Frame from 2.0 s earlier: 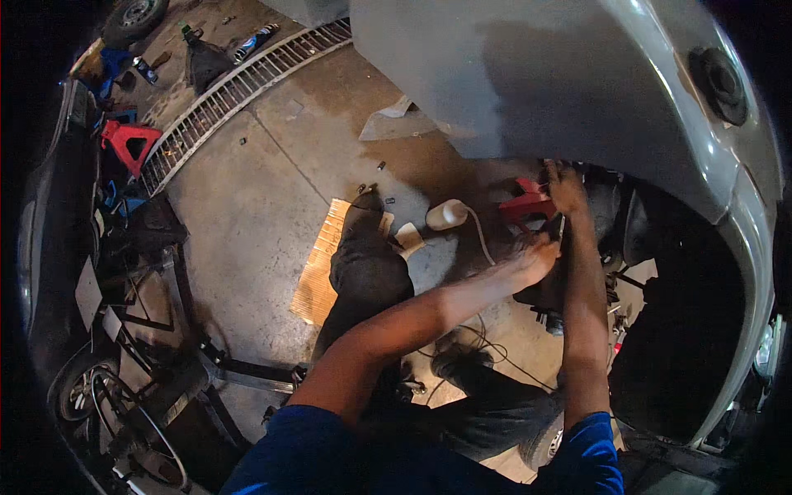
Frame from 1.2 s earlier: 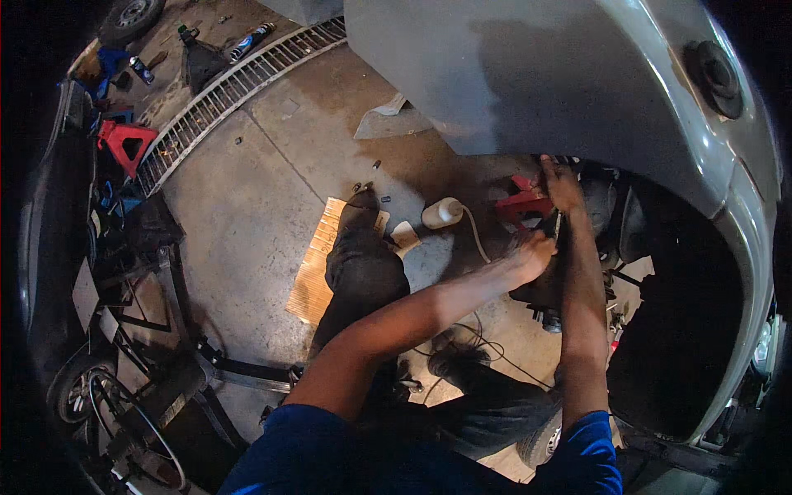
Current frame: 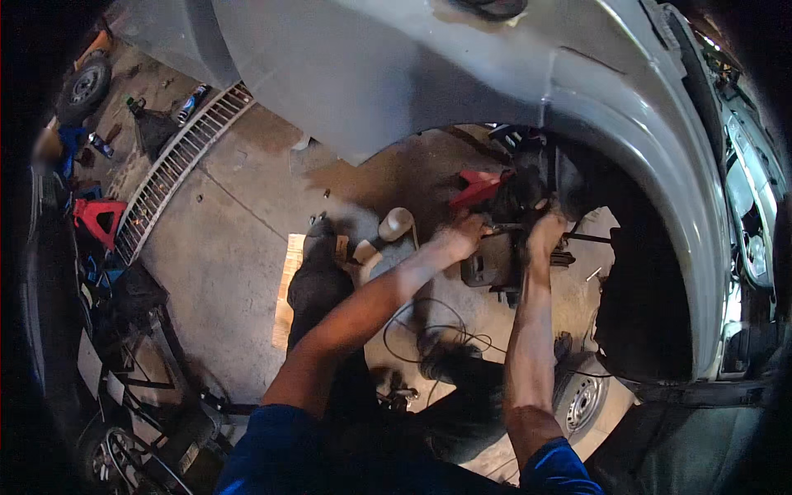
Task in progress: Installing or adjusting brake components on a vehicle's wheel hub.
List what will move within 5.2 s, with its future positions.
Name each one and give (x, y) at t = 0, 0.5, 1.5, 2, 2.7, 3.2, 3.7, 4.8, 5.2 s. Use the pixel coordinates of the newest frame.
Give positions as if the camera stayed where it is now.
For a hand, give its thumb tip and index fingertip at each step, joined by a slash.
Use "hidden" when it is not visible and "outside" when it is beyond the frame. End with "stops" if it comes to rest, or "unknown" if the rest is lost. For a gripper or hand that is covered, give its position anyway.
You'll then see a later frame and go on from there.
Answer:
left hand: (486, 229)/(482, 222) (491, 225)/(490, 222) (486, 230)/(484, 216) (491, 230)/(489, 216) (489, 231)/(487, 218) (491, 230)/(489, 215) (486, 228)/(489, 212) (483, 234)/(483, 210) (489, 220)/(490, 206)
right hand: (550, 195)/(537, 203) (561, 335)/(570, 327) (524, 384)/(546, 377) (526, 383)/(548, 378) (524, 384)/(546, 378) (526, 382)/(548, 376) (528, 380)/(547, 374) (531, 376)/(552, 366) (549, 209)/(557, 202)

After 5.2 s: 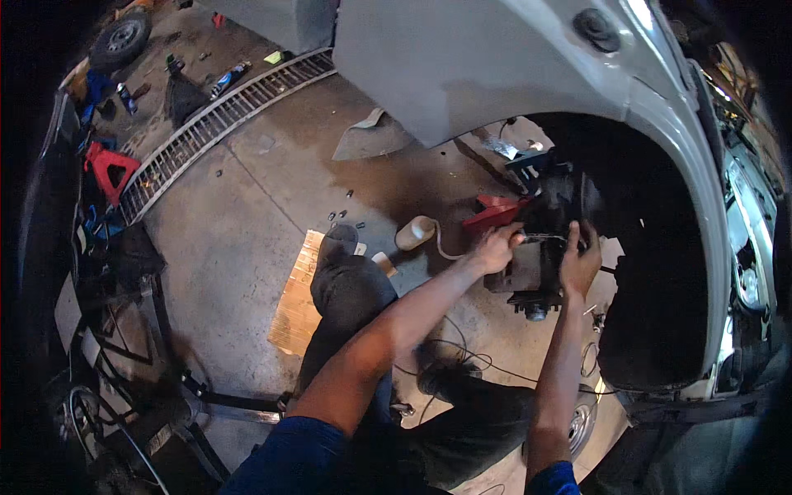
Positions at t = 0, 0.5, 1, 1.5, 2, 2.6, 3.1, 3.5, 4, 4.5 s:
left hand: (518, 233)/(518, 221) (524, 235)/(523, 227) (520, 236)/(521, 230) (521, 237)/(520, 229) (518, 238)/(518, 229) (520, 239)/(520, 230) (521, 239)/(519, 230) (521, 240)/(520, 231) (520, 239)/(522, 237) (518, 244)/(519, 238)
right hand: (576, 224)/(580, 221) (562, 191)/(559, 202) (550, 193)/(553, 204) (549, 193)/(552, 202) (548, 192)/(551, 202) (550, 193)/(553, 202) (552, 194)/(554, 202) (583, 228)/(586, 222) (582, 212)/(577, 214) (552, 177)/(552, 181)

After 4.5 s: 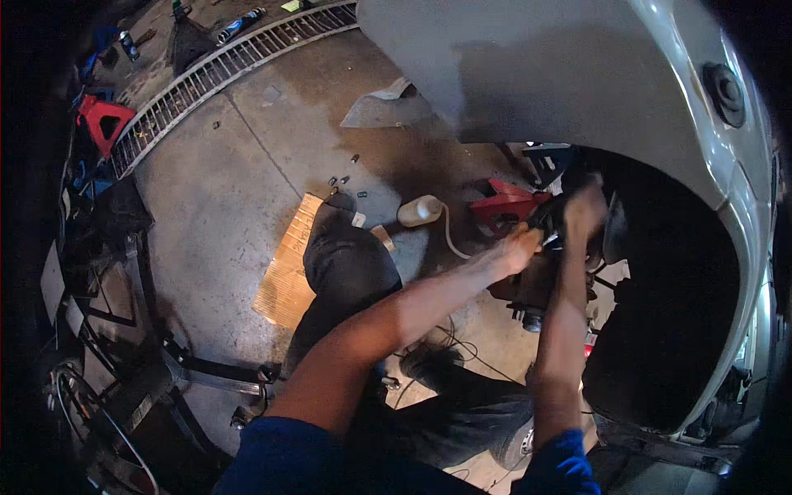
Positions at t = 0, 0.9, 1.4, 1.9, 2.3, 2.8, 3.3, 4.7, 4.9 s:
metal wrench: (549, 240) (540, 228) (536, 224) (542, 225) (545, 227) (540, 244) (538, 246) (531, 243) (527, 239)
left hand: (525, 247)/(528, 239) (545, 244)/(537, 245) (535, 244)/(534, 241) (533, 251)/(534, 237) (529, 254)/(537, 235) (530, 248)/(535, 236) (527, 236)/(530, 228) (523, 240)/(525, 235) (522, 241)/(523, 234)
right hand: (575, 182)/(573, 185) (543, 193)/(539, 197) (542, 197)/(538, 195) (538, 204)/(535, 198) (553, 207)/(550, 197) (563, 248)/(575, 253) (553, 243)/(567, 248) (558, 239)/(567, 251) (564, 200)/(563, 212)

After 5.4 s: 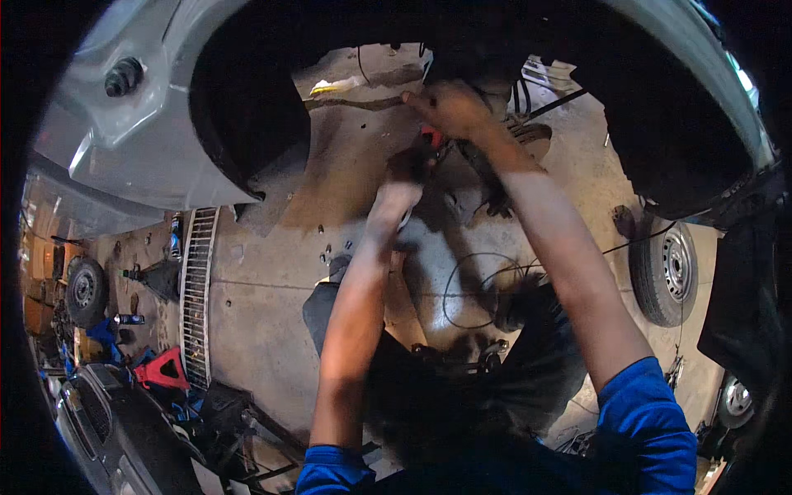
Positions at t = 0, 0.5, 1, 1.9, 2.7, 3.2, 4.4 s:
metal wrench: (441, 155) (448, 152) (459, 147) (449, 148) stops
left hand: (424, 159)/(423, 152) (436, 154)/(436, 148) (442, 162)/(439, 148) (435, 156)/(429, 151) stops
right hand: (403, 101)/(425, 100) (413, 96)/(433, 103) (414, 86)/(438, 98) (415, 84)/(433, 100) stops

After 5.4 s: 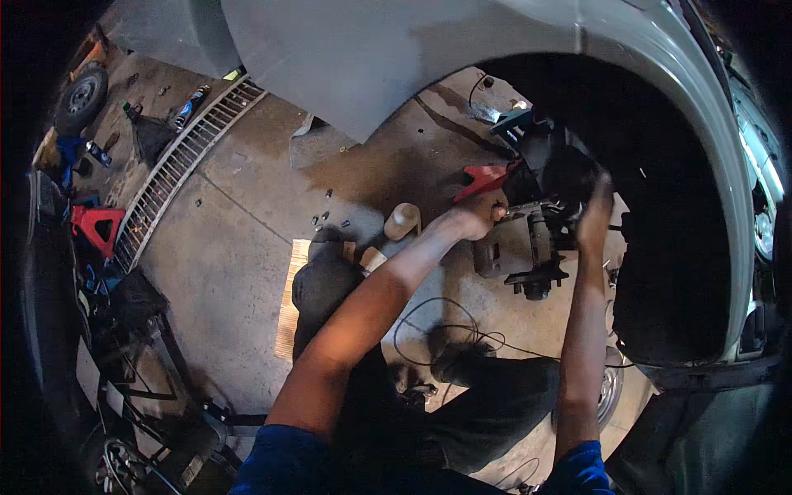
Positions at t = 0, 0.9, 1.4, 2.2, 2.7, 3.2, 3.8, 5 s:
metal wrench: (520, 210) (505, 191) (505, 191) (507, 191) (508, 192) (517, 209) (508, 215) (512, 207)
left hand: (503, 209)/(496, 206) (508, 223)/(511, 205) (509, 224)/(511, 210) (511, 225)/(515, 207) (511, 221)/(514, 207) (492, 220)/(498, 211) (486, 221)/(492, 206) (491, 213)/(494, 204)
right hand: (582, 183)/(589, 166) (468, 118)/(473, 149) (468, 118)/(471, 151) (473, 119)/(475, 152) (480, 118)/(476, 152) (556, 165)/(547, 165) (548, 180)/(535, 178) (540, 185)/(540, 182)

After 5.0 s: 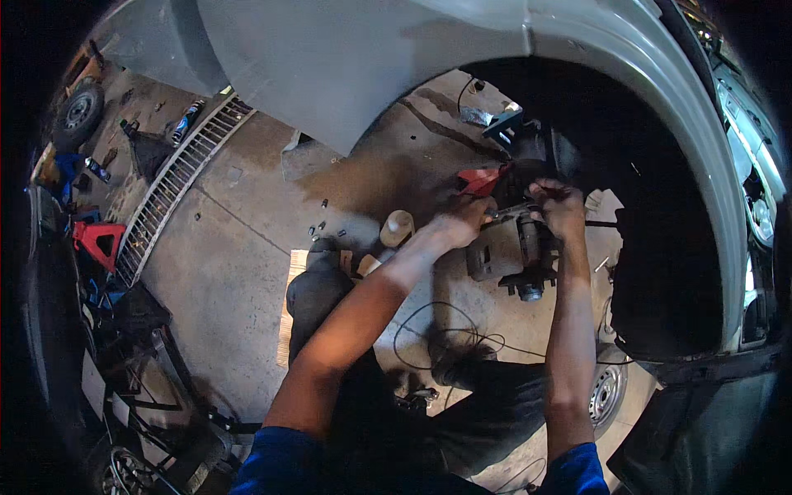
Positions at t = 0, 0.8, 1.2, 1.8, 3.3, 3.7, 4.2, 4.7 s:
right hand: (534, 190)/(535, 188) (536, 189)/(536, 185) (538, 172)/(536, 188) (535, 176)/(532, 186) (537, 170)/(531, 184) (533, 196)/(539, 195) (534, 199)/(536, 193) (529, 156)/(531, 167)

